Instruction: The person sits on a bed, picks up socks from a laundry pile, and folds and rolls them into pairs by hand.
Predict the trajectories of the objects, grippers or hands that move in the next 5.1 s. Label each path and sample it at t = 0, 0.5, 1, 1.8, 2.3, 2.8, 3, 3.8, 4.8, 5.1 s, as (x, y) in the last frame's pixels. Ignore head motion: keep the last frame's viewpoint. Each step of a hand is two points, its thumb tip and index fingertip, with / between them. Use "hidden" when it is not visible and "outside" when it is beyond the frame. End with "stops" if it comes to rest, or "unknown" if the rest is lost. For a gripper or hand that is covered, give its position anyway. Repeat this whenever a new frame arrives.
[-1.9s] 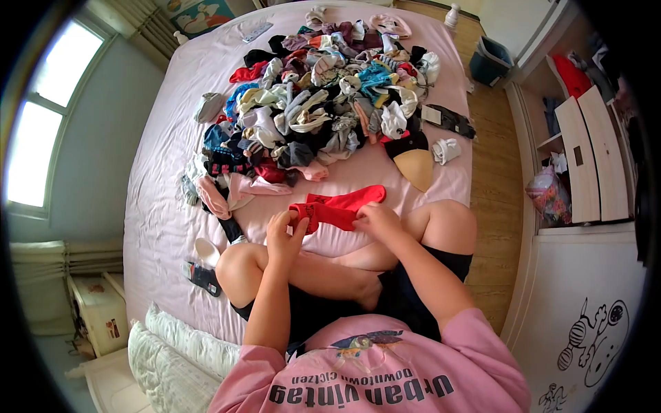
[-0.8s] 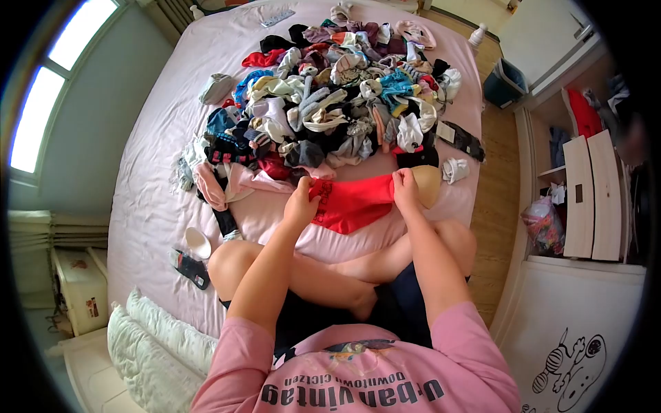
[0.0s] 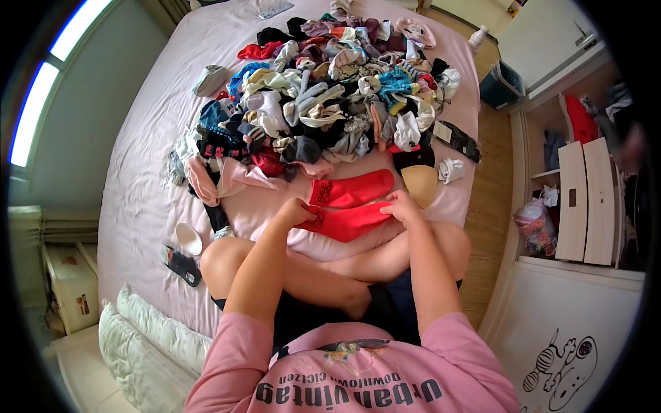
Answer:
red sock with black lettering: (352, 190) (352, 190) (352, 190) (355, 193) (357, 208) (357, 220) (357, 218) (345, 204) (341, 214) (338, 215)
red sock with black lettering: (346, 223) (351, 225) (356, 222) (352, 226) (352, 226) (357, 225) (357, 223) (345, 209) (341, 218) (339, 219)
beige bra pad: (420, 184) (420, 184) (420, 184) (420, 184) (420, 184) (420, 184) (420, 184) (420, 184) (420, 184) (437, 183)
left hand: (314, 220)/(306, 214) (320, 218)/(314, 214) (322, 217)/(314, 210) (320, 191)/(318, 193) (324, 209)/(322, 208) (321, 218)/(313, 215) (327, 214)/(322, 213) (348, 233)/(348, 205) (334, 221)/(333, 208) (337, 220)/(335, 209)
right hand: (379, 210)/(390, 197) (385, 198)/(386, 197) (393, 191)/(399, 195) (383, 175)/(385, 176) (397, 187)/(397, 188) (389, 202)/(398, 198) (386, 198)/(389, 196) (326, 227)/(327, 201) (355, 197)/(344, 202) (441, 192)/(436, 193)

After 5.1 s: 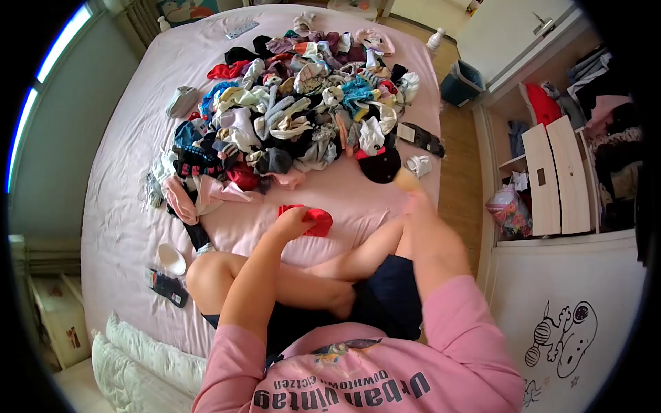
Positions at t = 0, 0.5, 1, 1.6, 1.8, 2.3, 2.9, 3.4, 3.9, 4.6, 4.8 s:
red sock with black lettering: (314, 220) (318, 218) (321, 206) (320, 248) (312, 248) (305, 227) (310, 247) (310, 249) (315, 233) (324, 232) (323, 232)
red sock with black lettering: (315, 225) (319, 224) (321, 213) (325, 251) (319, 250) (312, 231) (317, 248) (317, 250) (320, 236) stops
beige bra pad: (405, 181) (416, 193) (396, 144) stops
left hand: (314, 225)/(311, 215) (316, 220)/(312, 212) (319, 204)/(319, 194) (298, 209)/(320, 212) (296, 211)/(318, 213) (297, 216)/(308, 206) (300, 220)/(314, 214) (297, 213)/(319, 216) (308, 219)/(315, 208) (312, 222)/(316, 209) (312, 224)/(316, 210)
right hand: (410, 189)/(405, 191) (421, 197)/(422, 191) (362, 199)/(359, 184) (327, 212)/(314, 204) (324, 217)/(307, 215) (322, 214)/(315, 195) (323, 222)/(315, 213) (332, 224)/(317, 219) (329, 221)/(334, 192) (338, 213)/(333, 202) (334, 217)/(333, 204)

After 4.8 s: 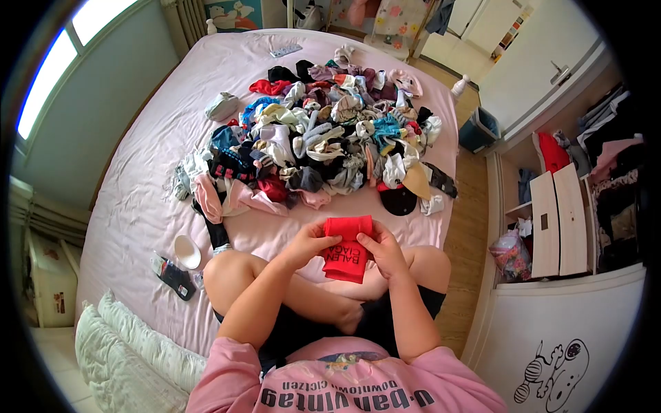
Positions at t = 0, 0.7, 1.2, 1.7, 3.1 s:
red sock with black lettering: (348, 246) (349, 248) (342, 228) (342, 227) (348, 225)
red sock with black lettering: (347, 252) (349, 255) (346, 236) (346, 233) (349, 229)
right hand: (360, 234)/(359, 223) (363, 242)/(358, 234) (368, 232)/(363, 217) (355, 239)/(358, 226) (347, 242)/(349, 237)

